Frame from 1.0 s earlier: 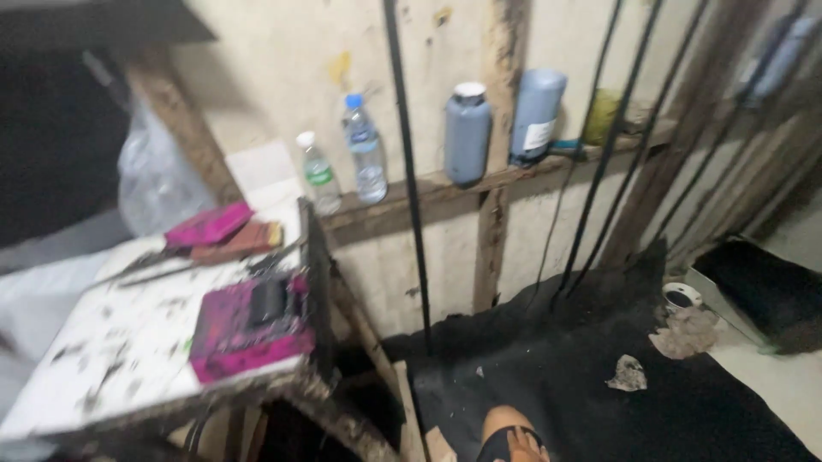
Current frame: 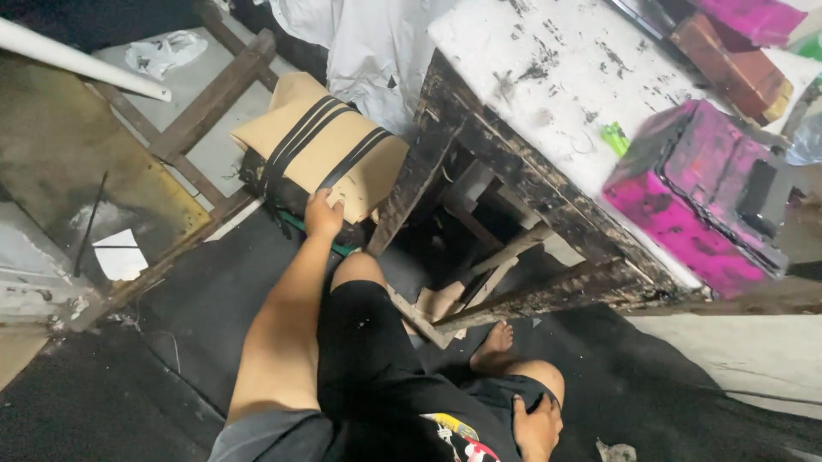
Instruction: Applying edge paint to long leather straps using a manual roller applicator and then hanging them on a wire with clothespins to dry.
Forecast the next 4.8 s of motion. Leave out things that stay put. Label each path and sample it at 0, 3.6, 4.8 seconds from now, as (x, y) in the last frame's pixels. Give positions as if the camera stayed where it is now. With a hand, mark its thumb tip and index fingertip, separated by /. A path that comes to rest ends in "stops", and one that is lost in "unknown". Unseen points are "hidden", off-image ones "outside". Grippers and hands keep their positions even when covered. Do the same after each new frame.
long black leather strap: (351, 159) (346, 219) (471, 261)
left hand: (339, 201)/(331, 191) (340, 228)/(346, 222) (403, 162)/(411, 161)
right hand: (520, 392)/(549, 397) (437, 345)/(425, 301) (577, 389)/(568, 363)

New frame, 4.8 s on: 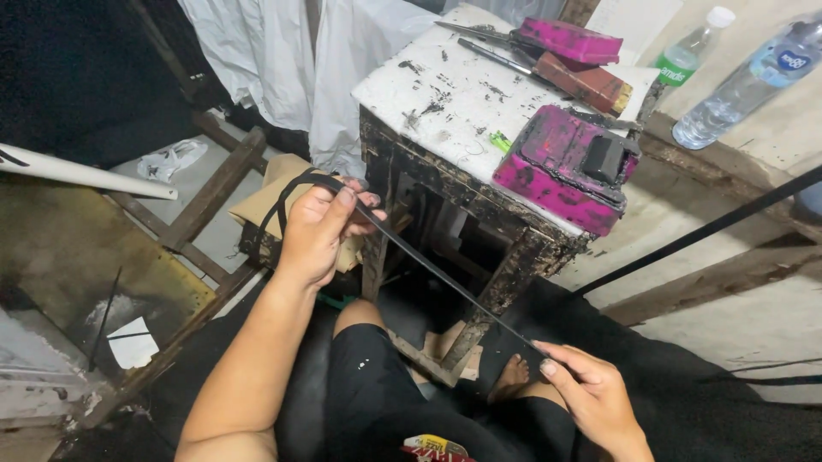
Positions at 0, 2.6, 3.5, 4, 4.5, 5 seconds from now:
long black leather strap: (424, 262) (372, 361) (541, 319) (543, 257) (504, 224) (431, 82)
left hand: (349, 188)/(359, 189) (201, 271)/(212, 277) (481, 317)/(494, 301) (424, 256)/(436, 230) (373, 206)/(377, 191) (306, 61)/(305, 32)

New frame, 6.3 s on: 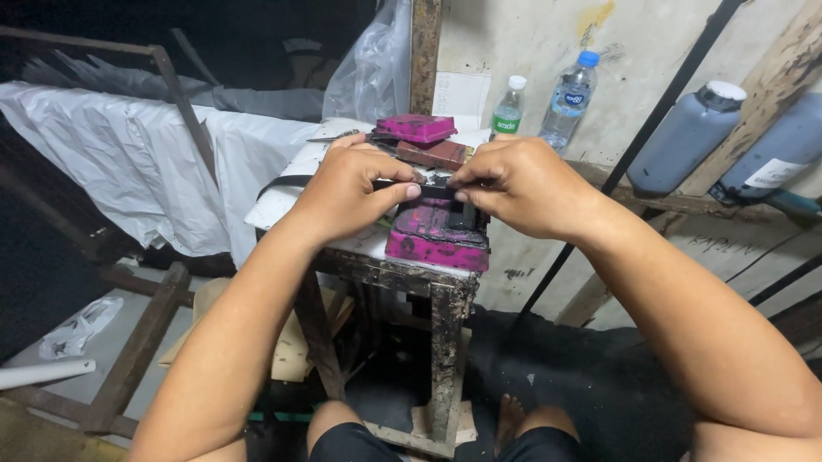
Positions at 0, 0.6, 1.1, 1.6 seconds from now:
long black leather strap: (392, 187) (381, 195) (399, 198) (408, 200)
left hand: (416, 192)/(416, 182) (408, 200)/(410, 189) (427, 204)/(432, 192) (443, 208)/(446, 198)
right hand: (459, 195)/(451, 185) (452, 206)/(449, 198) (475, 205)/(471, 202) (497, 208)/(495, 207)

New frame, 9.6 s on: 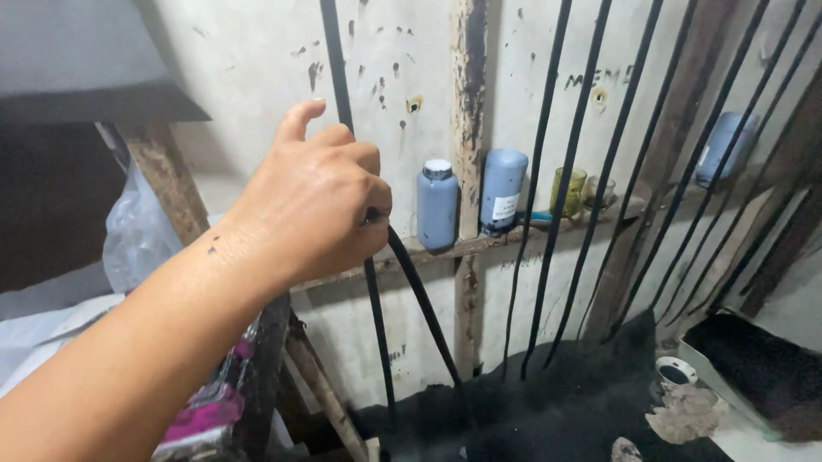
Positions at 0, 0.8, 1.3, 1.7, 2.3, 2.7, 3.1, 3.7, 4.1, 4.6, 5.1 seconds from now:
long black leather strap: (425, 308) (487, 157) (494, 154) (487, 106) (484, 62) (484, 44) (488, 35) (491, 26) (495, 23) (498, 22) (501, 60)
left hand: (374, 217)/(363, 228) (472, 98)/(444, 110) (488, 66)/(459, 56) outside outside outside outside outside outside outside outside

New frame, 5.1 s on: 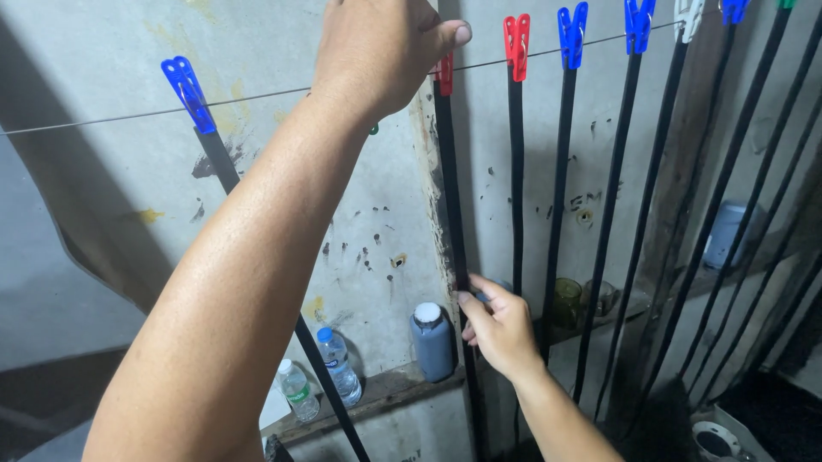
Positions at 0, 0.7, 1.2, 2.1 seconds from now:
left hand: (466, 31)/(415, 61) (474, 21)/(433, 28) (471, 20)/(427, 30) (263, 266)/(246, 240)
right hand: (462, 297)/(467, 272) (487, 354)/(487, 335) (480, 360)/(478, 343) (487, 377)/(483, 361)

